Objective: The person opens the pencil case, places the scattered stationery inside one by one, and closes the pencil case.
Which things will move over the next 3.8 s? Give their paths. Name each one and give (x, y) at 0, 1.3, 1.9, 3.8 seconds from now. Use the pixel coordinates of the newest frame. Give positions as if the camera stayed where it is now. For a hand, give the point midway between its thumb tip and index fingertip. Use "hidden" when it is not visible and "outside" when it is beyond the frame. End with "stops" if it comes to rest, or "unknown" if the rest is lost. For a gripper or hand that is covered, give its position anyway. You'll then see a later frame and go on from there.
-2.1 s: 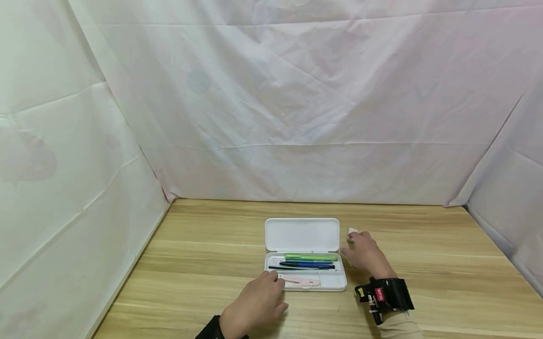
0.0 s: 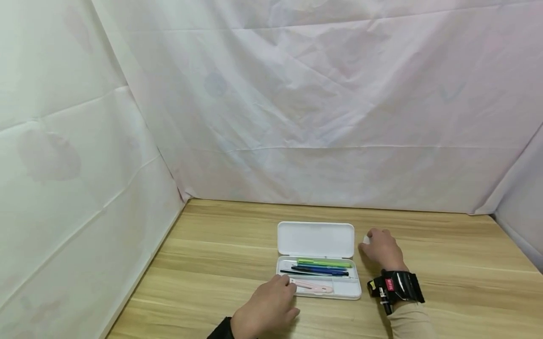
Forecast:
small white eraser: hidden (368, 238) (365, 237) (353, 245)

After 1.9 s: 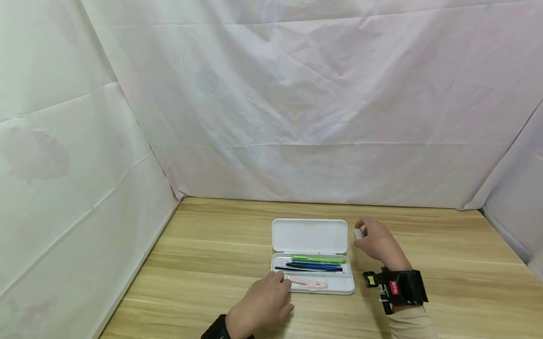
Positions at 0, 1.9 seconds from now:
small white eraser: (358, 234) (347, 242)
right hand: (358, 238) (344, 248)

